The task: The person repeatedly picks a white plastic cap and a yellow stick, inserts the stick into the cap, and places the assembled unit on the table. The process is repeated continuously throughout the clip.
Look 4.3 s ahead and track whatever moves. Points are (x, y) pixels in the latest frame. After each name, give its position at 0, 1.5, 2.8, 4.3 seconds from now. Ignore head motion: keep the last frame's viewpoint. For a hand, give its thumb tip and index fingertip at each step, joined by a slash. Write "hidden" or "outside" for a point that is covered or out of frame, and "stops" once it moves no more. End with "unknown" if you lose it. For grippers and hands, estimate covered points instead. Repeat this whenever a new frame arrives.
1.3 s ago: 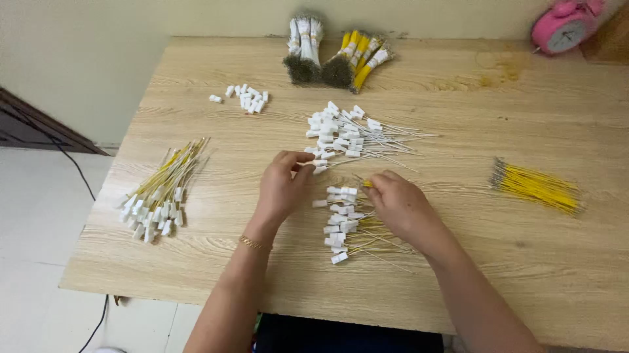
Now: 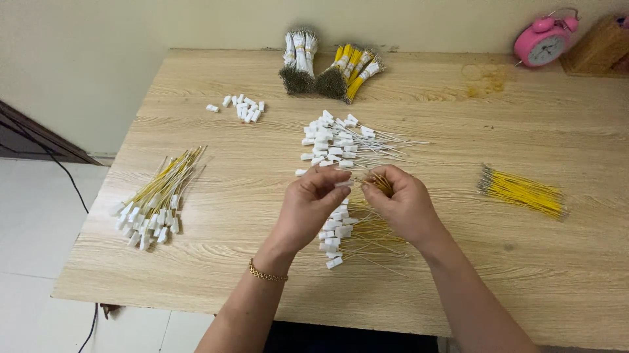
white cap with wire: (343, 183) (348, 190) (329, 196) hidden
white cap with wire: hidden (314, 175) (313, 172) (336, 180)
left hand: (348, 189)/(349, 178) (336, 183)/(344, 184) (320, 180)/(318, 169) (343, 181)/(343, 166)

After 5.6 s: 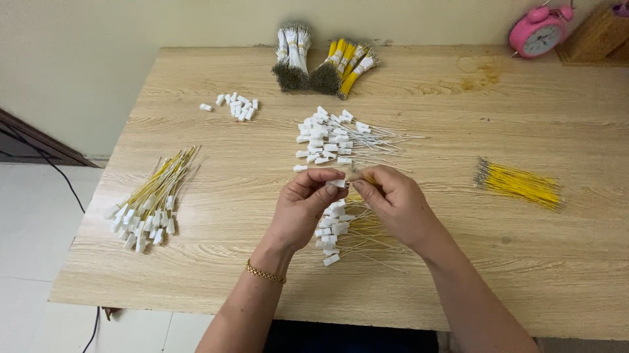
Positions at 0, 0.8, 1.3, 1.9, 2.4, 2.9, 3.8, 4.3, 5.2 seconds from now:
small bunch of yellow wires: (368, 178) (391, 157) (376, 179) (373, 184) (366, 187) (364, 185) (372, 186) (387, 179) (371, 184)
white cap with wire: (337, 183) (327, 190) (323, 194) hidden hidden hidden hidden hidden hidden
white cap with wire: (300, 168) (300, 168) (298, 170) (330, 184) (337, 185) (336, 183) (341, 190) hidden hidden
white cap with wire: hidden hidden (342, 162) (342, 162) (342, 162) (342, 162) (344, 158) (331, 161) (338, 183)
left hand: (332, 186)/(335, 177) (344, 201)/(348, 197) (302, 174)/(300, 168) (326, 185)/(332, 170) (334, 187)/(340, 173) (332, 184)/(338, 170) (342, 163)/(343, 154) (339, 165)/(342, 156) (326, 181)/(336, 175)
right hand: (356, 185)/(355, 183) (382, 163)/(376, 167) (363, 187)/(364, 187) (355, 189)/(359, 189) (355, 194)/(356, 189) (355, 190)/(360, 187) (362, 188)/(359, 186) (373, 182)/(370, 179) (357, 189)/(356, 187)

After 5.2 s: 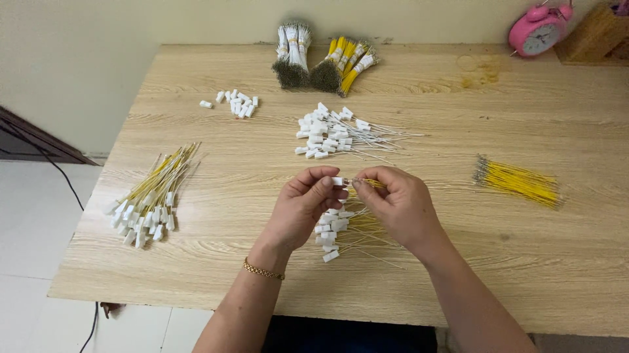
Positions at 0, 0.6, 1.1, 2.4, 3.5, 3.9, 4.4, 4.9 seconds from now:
small bunch of yellow wires: (371, 182) (371, 185) (365, 187) (389, 162) (363, 183) (367, 183) (358, 185) (380, 166)
white cap with wire: (338, 181) (344, 185) (348, 191) (330, 172) hidden hidden hidden hidden
white cap with wire: hidden hidden hidden (321, 157) (336, 182) (339, 184) (338, 179) (331, 173)
left hand: (326, 179)/(336, 173) (337, 185)/(345, 181) (343, 192)/(348, 189) (325, 160)/(317, 151) (331, 184)/(335, 173) (335, 185)/(340, 173) (331, 171)/(334, 155) (332, 155)/(333, 145)
right hand: (358, 187)/(357, 185) (355, 184)/(355, 184) (353, 188)/(356, 192) (373, 166)/(371, 163) (354, 189)/(356, 184) (357, 189)/(362, 185) (355, 191)/(355, 196) (375, 170)/(365, 161)

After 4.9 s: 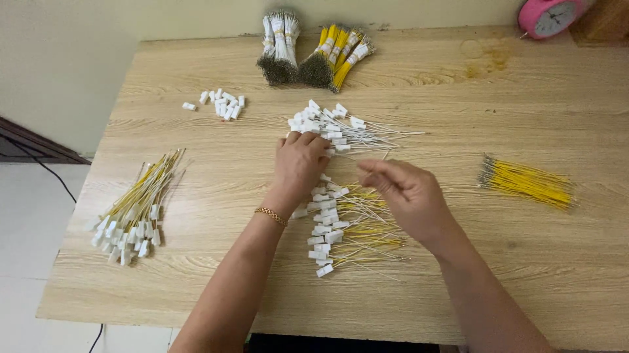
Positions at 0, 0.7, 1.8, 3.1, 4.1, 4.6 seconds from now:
small bunch of yellow wires: (375, 174) (362, 193) (357, 197) (363, 179) (359, 197) (357, 199)
white cap with wire: (324, 151) (334, 194) (332, 200) (323, 183) hidden hidden
white cap with wire: hidden hidden hidden (311, 153) (327, 193) (333, 198)
left hand: (326, 158)/(327, 148) (334, 193)/(337, 187) (323, 198)/(323, 187) (318, 157)/(316, 146) (313, 180)/(328, 191) (319, 187)/(332, 194)
right hand: (369, 178)/(358, 168) (349, 199)/(349, 197) (348, 203)/(350, 200) (354, 183)/(351, 182) (347, 199)/(350, 196) (347, 200)/(350, 198)

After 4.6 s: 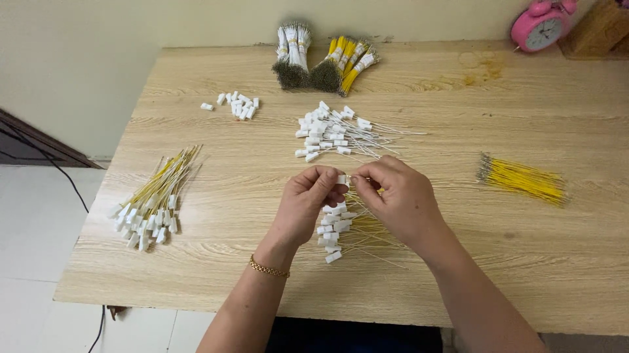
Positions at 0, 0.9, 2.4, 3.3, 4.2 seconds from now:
pile of capped yellow and white wires: (351, 228) (351, 228) (348, 215) (352, 215) (305, 232)
left hand: (329, 171)/(340, 179) (328, 168)/(339, 178) (318, 200)/(319, 180) (348, 210)/(329, 164) (310, 239)/(312, 218)
right hand: (355, 180)/(357, 179) (357, 184)/(359, 181) (340, 213)/(340, 174) (358, 200)/(359, 170) (376, 178)/(372, 163)

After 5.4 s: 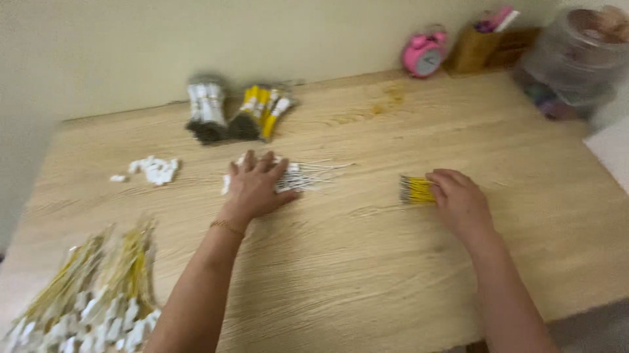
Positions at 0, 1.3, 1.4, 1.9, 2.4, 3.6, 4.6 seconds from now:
pile of capped white wires: (275, 176) (278, 220) (276, 218) (281, 219) (283, 214) (281, 215) (260, 220)
pile of loose yellow wires: (432, 191) (432, 205) stops
small bunch of yellow wires: hidden (430, 181) (437, 165) (449, 146) (438, 209) (387, 185) (299, 240)
white cap with wire: hidden hidden hidden hidden hidden (291, 200) (272, 246)
left hand: (301, 199)/(288, 160) (271, 250)/(260, 229) (277, 240)/(270, 224) (306, 209)/(302, 207) (310, 202)/(303, 199) (296, 210)/(291, 203) (264, 251)/(274, 235)
right hand: (434, 187)/(432, 176) (428, 183)/(434, 185) (439, 169)/(440, 170) (444, 153)/(446, 151) (429, 228)/(433, 221) (371, 191)/(371, 189) (291, 251)/(293, 235)

